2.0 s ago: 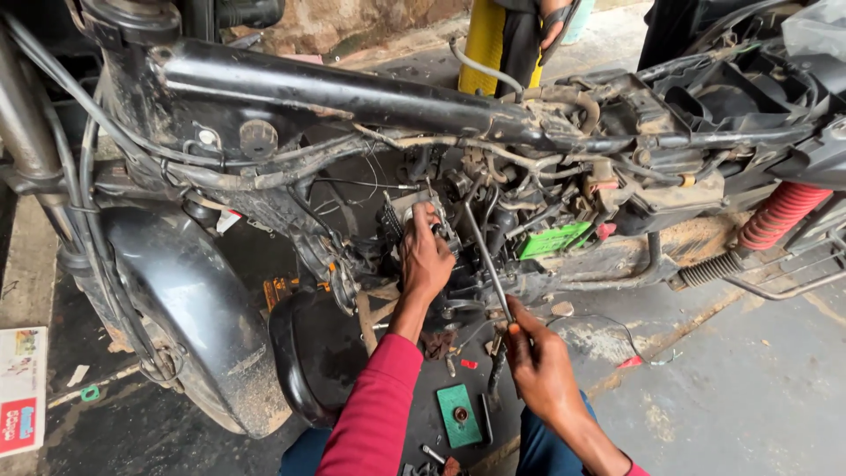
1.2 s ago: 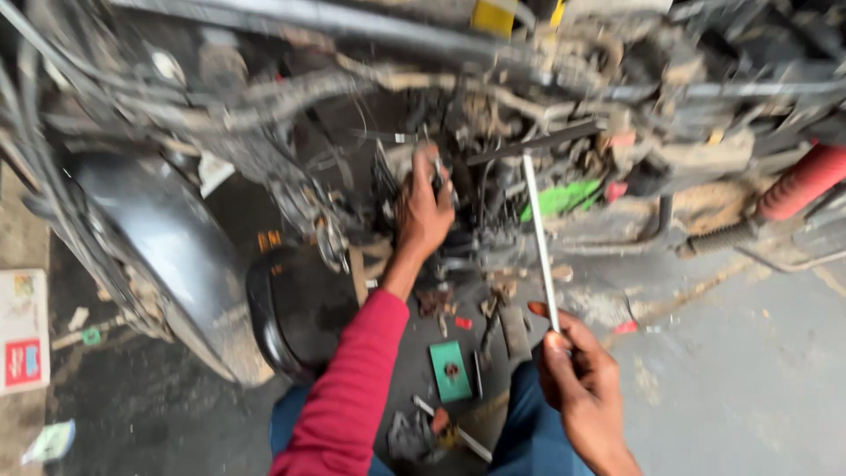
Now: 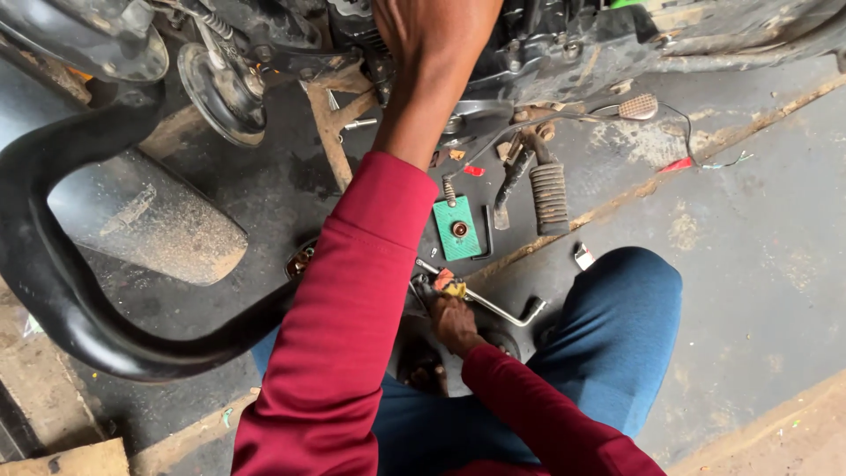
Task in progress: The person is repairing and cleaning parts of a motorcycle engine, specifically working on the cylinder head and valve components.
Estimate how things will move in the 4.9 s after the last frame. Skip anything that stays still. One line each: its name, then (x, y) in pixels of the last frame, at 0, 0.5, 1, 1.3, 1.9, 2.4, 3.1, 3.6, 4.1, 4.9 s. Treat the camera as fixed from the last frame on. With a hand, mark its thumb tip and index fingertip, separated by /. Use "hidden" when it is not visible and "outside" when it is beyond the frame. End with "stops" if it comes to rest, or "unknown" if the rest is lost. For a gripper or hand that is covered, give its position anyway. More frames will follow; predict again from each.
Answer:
L-shaped steel socket wrench: (486, 304) (489, 313) (466, 290) (483, 280) (471, 330) (627, 333) (450, 258) (460, 250) (451, 247) (520, 405)
grey, red and yellow rag: (444, 284) (444, 284) (444, 284) (444, 284) (444, 284) (444, 284) (426, 291) (423, 291) (435, 300) hidden
right hand: (432, 311)/(434, 301) (435, 300)/(435, 294) (484, 301)/(485, 294) (501, 304)/(505, 298) (460, 355)/(466, 375) (541, 331)/(542, 375) (431, 268)/(430, 295) (441, 265)/(441, 290) (434, 277)/(435, 301) (564, 406)/(531, 384)

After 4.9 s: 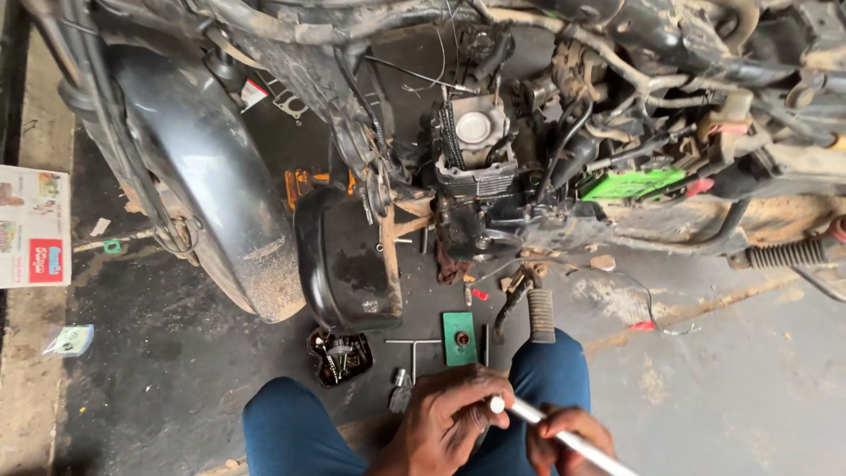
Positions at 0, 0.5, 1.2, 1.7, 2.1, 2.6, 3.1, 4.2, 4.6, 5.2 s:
L-shaped steel socket wrench: (549, 423) (525, 419) (592, 285) (555, 209) (533, 203) (522, 212) (511, 211) (512, 203) (520, 216) (513, 205)
left hand: (496, 400)/(507, 390) (470, 437)/(471, 425) (475, 169)/(474, 143) (482, 145)/(483, 124) (472, 149)/(482, 130) stops

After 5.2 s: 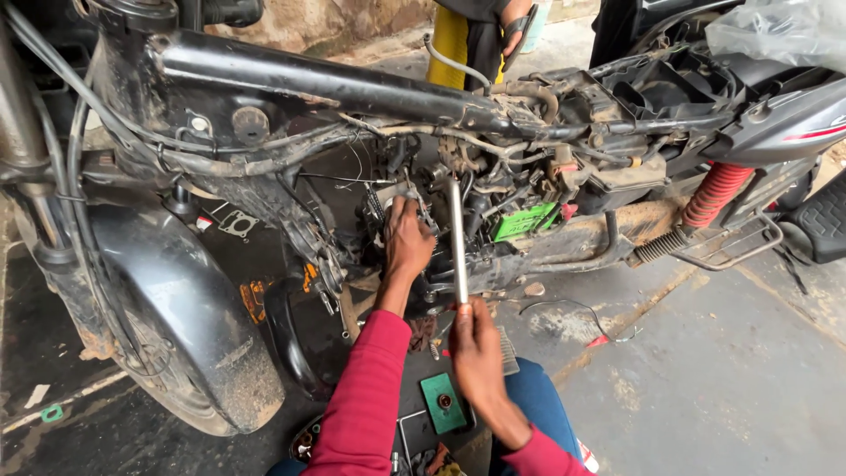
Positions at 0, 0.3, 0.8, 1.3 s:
L-shaped steel socket wrench: (459, 254) (524, 302) (691, 460) (526, 315)
left hand: (420, 228)/(420, 208) (425, 211)/(417, 207) (435, 214)/(423, 209) (419, 223)/(418, 193)
right hand: (462, 308)/(452, 312) (505, 368)/(501, 384) (601, 451)/outside (537, 350)/(514, 364)

